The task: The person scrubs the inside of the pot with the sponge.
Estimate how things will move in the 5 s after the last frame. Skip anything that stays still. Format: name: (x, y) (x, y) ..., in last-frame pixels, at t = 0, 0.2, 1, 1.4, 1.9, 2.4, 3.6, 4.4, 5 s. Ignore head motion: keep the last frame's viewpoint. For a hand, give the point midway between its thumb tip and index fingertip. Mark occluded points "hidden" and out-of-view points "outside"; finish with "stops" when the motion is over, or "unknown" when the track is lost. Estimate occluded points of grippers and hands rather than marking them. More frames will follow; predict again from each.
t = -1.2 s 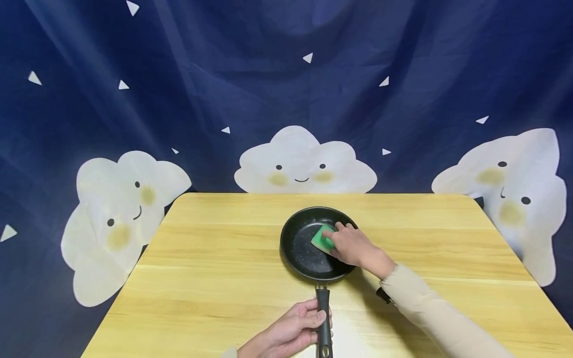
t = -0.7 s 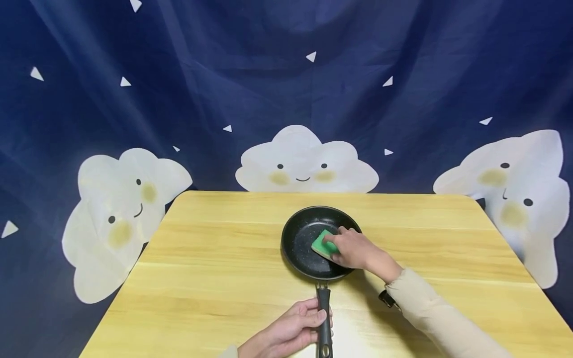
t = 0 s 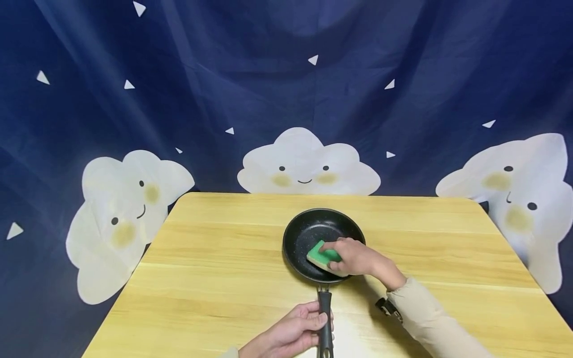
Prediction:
green and yellow sponge: (324, 257) (322, 261) (311, 267) (309, 268) (309, 268) (326, 254) (388, 223) (393, 232) (395, 235)
right hand: (323, 259) (320, 262) (310, 269) (308, 267) (309, 267) (325, 251) (386, 220) (392, 230) (392, 229)

